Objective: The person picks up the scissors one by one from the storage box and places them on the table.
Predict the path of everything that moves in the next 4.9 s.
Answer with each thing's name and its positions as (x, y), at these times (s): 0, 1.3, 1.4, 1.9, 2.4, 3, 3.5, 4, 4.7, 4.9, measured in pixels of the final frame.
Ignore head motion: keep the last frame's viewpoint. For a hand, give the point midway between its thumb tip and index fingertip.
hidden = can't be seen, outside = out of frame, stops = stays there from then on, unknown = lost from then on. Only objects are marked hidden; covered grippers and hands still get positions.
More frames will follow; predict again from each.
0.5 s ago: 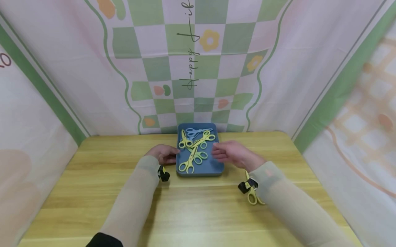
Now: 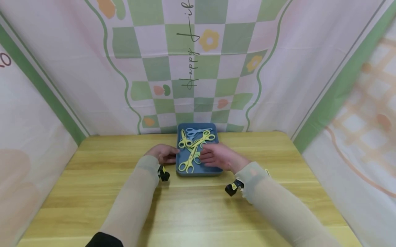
right hand: (210, 149) (200, 154) (199, 153) (199, 154) (195, 157) (196, 162) (198, 162) (198, 161) (199, 157) (199, 155)

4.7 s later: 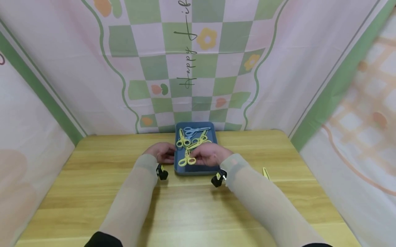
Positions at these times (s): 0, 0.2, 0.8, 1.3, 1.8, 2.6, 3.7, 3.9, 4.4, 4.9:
yellow craft scissors: (187, 156) (186, 154) (187, 151) (192, 150) (204, 147) (234, 153) (232, 178) (231, 181) (230, 186) (229, 188)
right hand: (198, 157) (197, 154) (197, 151) (202, 149) (214, 146) (245, 154) (244, 177) (243, 180) (242, 186) (244, 187)

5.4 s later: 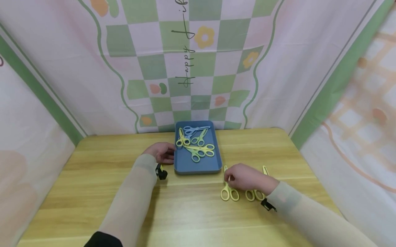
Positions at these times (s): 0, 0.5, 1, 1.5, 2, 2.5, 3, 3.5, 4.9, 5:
yellow craft scissors: (202, 148) (202, 148) (202, 148) (202, 148) (202, 148) (202, 148) (202, 148) (202, 148) (196, 154) (196, 154)
right hand: (236, 183) (235, 187) (237, 187) (239, 183) (235, 161) (221, 136) (215, 142) (214, 148) (209, 156) (208, 156)

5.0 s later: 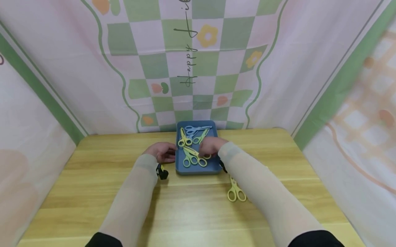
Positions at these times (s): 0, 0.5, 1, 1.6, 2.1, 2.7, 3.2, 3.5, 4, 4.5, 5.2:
yellow craft scissors: (198, 155) (199, 156) (202, 153) (206, 149) (211, 150) (222, 155) (223, 171) (223, 190) (219, 205) (216, 200) (215, 197)
right hand: (210, 156) (210, 155) (213, 152) (215, 149) (220, 150) (230, 155) (232, 173) (233, 191) (229, 204) (226, 197) (224, 195)

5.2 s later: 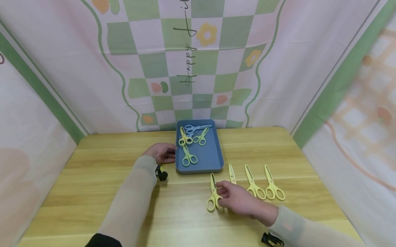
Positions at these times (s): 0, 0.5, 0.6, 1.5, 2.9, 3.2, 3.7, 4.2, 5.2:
right hand: (224, 194) (224, 195) (223, 199) (225, 207) (225, 210) (225, 210) (226, 195) (224, 151) (209, 138)

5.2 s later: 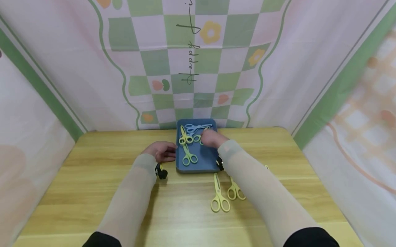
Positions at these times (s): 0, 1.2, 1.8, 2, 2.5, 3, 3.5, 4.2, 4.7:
light green craft scissors: (200, 137) (202, 145) (202, 144) (202, 144) (202, 144) (203, 142) (202, 143) (203, 144) (202, 148)
right hand: (210, 138) (211, 146) (210, 146) (211, 145) (212, 144) (212, 143) (212, 142) (212, 142) (211, 146)

